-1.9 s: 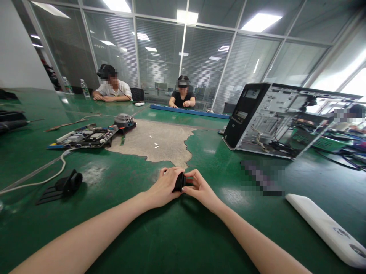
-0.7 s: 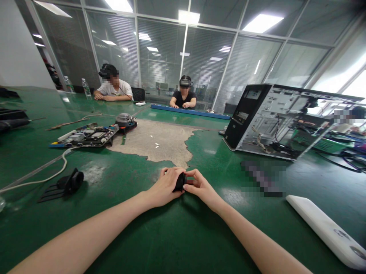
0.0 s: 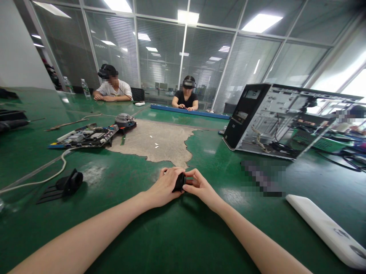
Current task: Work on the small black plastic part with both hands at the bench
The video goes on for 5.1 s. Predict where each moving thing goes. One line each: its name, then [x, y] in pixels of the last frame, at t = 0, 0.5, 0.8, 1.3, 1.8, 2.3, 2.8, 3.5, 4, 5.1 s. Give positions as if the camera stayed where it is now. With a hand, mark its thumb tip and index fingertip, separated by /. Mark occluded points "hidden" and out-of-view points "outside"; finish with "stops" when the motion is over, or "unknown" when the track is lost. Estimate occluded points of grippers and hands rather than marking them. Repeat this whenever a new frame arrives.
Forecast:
left hand: [181, 191]/[186, 173] [181, 191]/[186, 173] [182, 192]/[186, 173] [181, 186]/[189, 174] [180, 190]/[188, 175] [182, 192]/[188, 178] [184, 186]/[184, 174] [181, 177]/[180, 178] [182, 180]/[179, 178] [184, 193]/[177, 176]
right hand: [184, 187]/[187, 179] [185, 183]/[185, 175] [185, 187]/[188, 180] [186, 185]/[189, 180] [185, 192]/[188, 180] [186, 188]/[188, 181] [187, 186]/[187, 180] [187, 185]/[187, 177] [186, 187]/[185, 179] [192, 181]/[193, 174]

